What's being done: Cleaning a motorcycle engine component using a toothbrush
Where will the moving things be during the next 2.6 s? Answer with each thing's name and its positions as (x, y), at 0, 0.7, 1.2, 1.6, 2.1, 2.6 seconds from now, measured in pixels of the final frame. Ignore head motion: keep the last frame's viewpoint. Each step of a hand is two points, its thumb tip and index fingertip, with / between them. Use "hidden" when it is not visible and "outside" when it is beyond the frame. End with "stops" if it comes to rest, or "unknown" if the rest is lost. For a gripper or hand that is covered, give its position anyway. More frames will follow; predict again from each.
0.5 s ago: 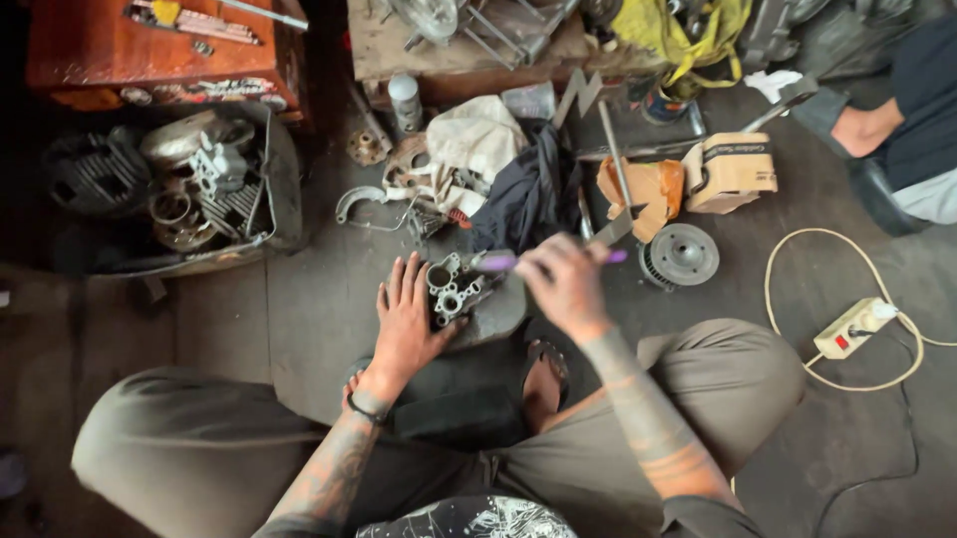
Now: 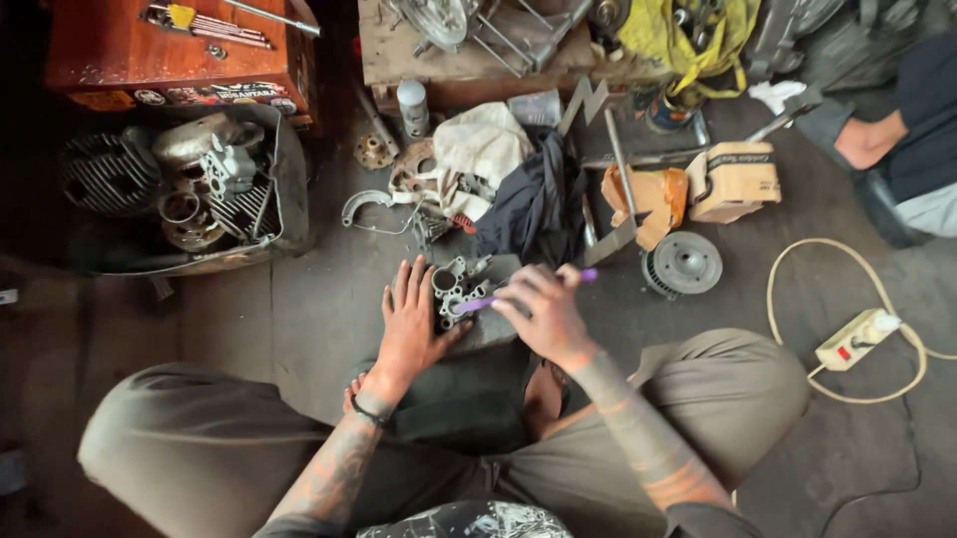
purple toothbrush: (525, 291) (540, 281) (541, 279) (523, 293) (570, 254) (519, 295)
right hand: (491, 303)/(497, 301) (503, 284)/(515, 291) (500, 284)/(512, 292) (488, 303)/(494, 302) (544, 258)/(551, 253) (483, 305)/(491, 306)

